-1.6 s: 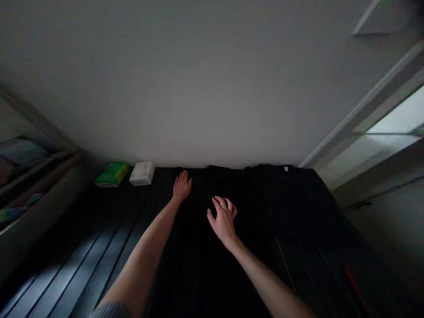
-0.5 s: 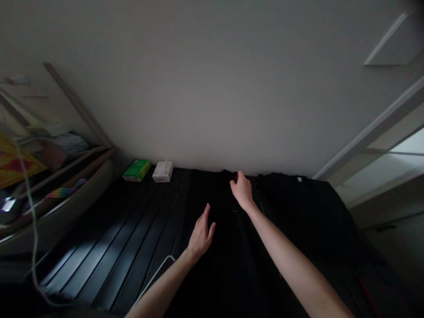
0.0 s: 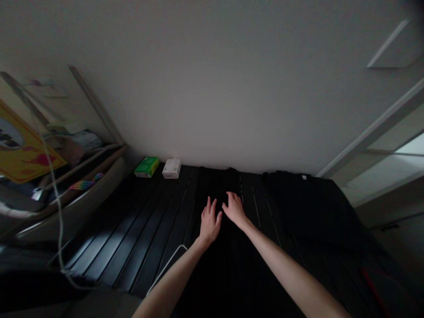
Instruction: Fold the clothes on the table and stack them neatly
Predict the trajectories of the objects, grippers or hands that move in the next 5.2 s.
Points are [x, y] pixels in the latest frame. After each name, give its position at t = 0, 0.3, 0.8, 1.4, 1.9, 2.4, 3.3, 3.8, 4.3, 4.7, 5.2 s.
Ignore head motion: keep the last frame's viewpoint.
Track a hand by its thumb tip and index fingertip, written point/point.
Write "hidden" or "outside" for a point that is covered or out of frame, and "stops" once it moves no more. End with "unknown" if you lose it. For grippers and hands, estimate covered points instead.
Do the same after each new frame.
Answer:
plain black T-shirt: [217, 231] [218, 232] [219, 239] [221, 256] [224, 268] [223, 258] [224, 270] [225, 266] [230, 280] [240, 289] [232, 232]
left hand: [219, 213]/[215, 199] [215, 186]/[204, 178] [203, 191]/[200, 184] [225, 239]/[233, 230] [204, 291]/[216, 281] outside/[204, 309] outside/[203, 310] outside/[203, 304] outside outside [210, 197]/[203, 184]
right hand: [226, 204]/[226, 194] [238, 236]/[234, 223] [265, 281]/[254, 268] outside outside outside outside outside outside outside/[265, 314] [243, 195]/[251, 185]

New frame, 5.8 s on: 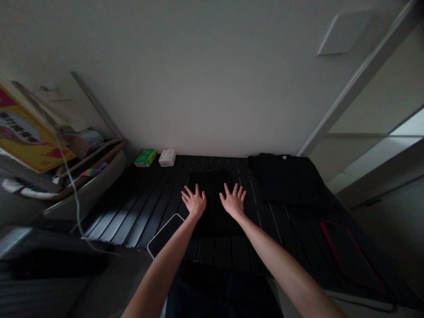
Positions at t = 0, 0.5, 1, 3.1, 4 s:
plain black T-shirt: [213, 201] [225, 210] [291, 158] hidden hidden
stack of folded black and white clothes: [288, 180] [288, 180] [288, 180] [174, 169] [144, 203]
black T-shirt with white logo: hidden hidden hidden [167, 121] [153, 189]
left hand: [204, 192]/[196, 184] [214, 203]/[215, 190] [279, 166]/[273, 147] [165, 145]/[156, 127] [151, 185]/[154, 175]
right hand: [221, 194]/[227, 184] [235, 201]/[228, 188] [308, 160]/[309, 146] [185, 157]/[182, 157] [228, 213]/[225, 213]

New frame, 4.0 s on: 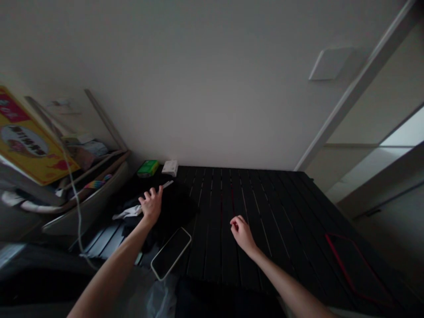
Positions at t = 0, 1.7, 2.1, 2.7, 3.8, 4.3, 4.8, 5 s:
stack of folded black and white clothes: [151, 216] [146, 206] stops
black T-shirt with white logo: [159, 201] [148, 194] [152, 200] [223, 223] [263, 209] [279, 238] [264, 236] [253, 237]
left hand: [157, 197]/[160, 187] [181, 160]/[182, 158] [162, 188]/[163, 189] [238, 202]/[241, 201] [217, 207]/[217, 199] [245, 214]/[240, 202] [220, 203]/[216, 210] [220, 204]/[217, 210]
right hand: [234, 226]/[231, 226] [241, 225]/[238, 223] [241, 225]/[238, 224] [244, 218]/[246, 203] unknown

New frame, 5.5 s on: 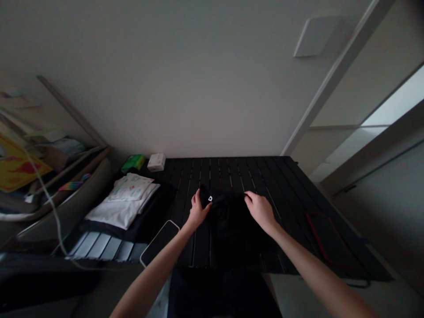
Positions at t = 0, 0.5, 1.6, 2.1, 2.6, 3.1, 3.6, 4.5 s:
black T-shirt with white logo: [235, 225] [230, 208] [219, 189] [227, 196] [230, 195] [232, 198] [229, 206] [231, 233]
left hand: [210, 204]/[201, 189] [190, 195]/[192, 183] [206, 192]/[206, 186] [177, 201]/[184, 197] [218, 223]/[226, 213] [206, 227]/[210, 226] [189, 225]/[191, 216] [205, 214]/[204, 207]
right hand: [246, 198]/[242, 196] [251, 184]/[265, 170] [228, 196]/[220, 190] [275, 190]/[273, 186] [249, 229]/[232, 217] [271, 227]/[263, 227] [271, 231]/[258, 224] [245, 216]/[241, 210]

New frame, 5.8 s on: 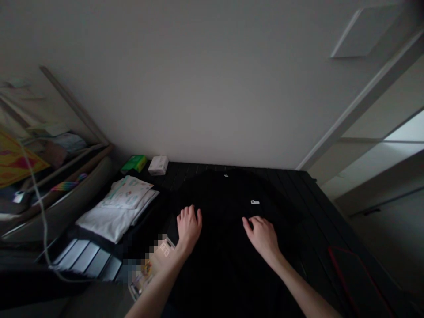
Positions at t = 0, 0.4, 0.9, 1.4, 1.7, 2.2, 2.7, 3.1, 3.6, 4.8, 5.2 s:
black T-shirt with white logo: [227, 240] [232, 235] [239, 225] [239, 224] [234, 222] [234, 221] [232, 229] [232, 234] [230, 239] [242, 239] [243, 235]
left hand: [199, 211]/[195, 206] [207, 196]/[200, 187] [208, 190]/[205, 181] [210, 185]/[205, 177] [198, 178]/[195, 171] [198, 180]/[192, 171] [182, 181]/[179, 175] [175, 189]/[173, 181] [171, 183]/[173, 177] [213, 189]/[215, 184] [216, 187]/[212, 178]
right hand: [246, 220]/[248, 215] [267, 194]/[269, 188] [273, 183]/[281, 178] [270, 182]/[273, 176] [262, 180]/[270, 174] [262, 183]/[266, 175] [255, 188]/[259, 180] outside/[160, 284] [163, 313]/[155, 298] outside/[199, 308] [220, 290]/[221, 289]

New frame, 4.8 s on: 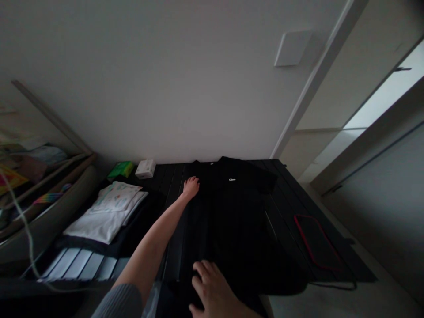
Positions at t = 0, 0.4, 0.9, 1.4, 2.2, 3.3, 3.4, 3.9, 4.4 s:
black T-shirt with white logo: [229, 225] [229, 222] [227, 222] [219, 221] [214, 224] [214, 229] [213, 228] [213, 231] [216, 234]
left hand: [199, 184]/[201, 179] [202, 182]/[198, 175] [198, 182]/[192, 174] [213, 209]/[216, 199] [199, 269]/[204, 250] [187, 306]/[193, 279] [186, 302]/[191, 286] [184, 304]/[192, 283] outside/[189, 313]
right hand: [188, 316]/[190, 284] [206, 263]/[207, 262] [255, 179]/[263, 177] [231, 174]/[234, 162] [235, 240]/[234, 230] [262, 309]/[246, 290] [260, 305]/[247, 296] outside/[249, 315] [271, 295]/[241, 285]

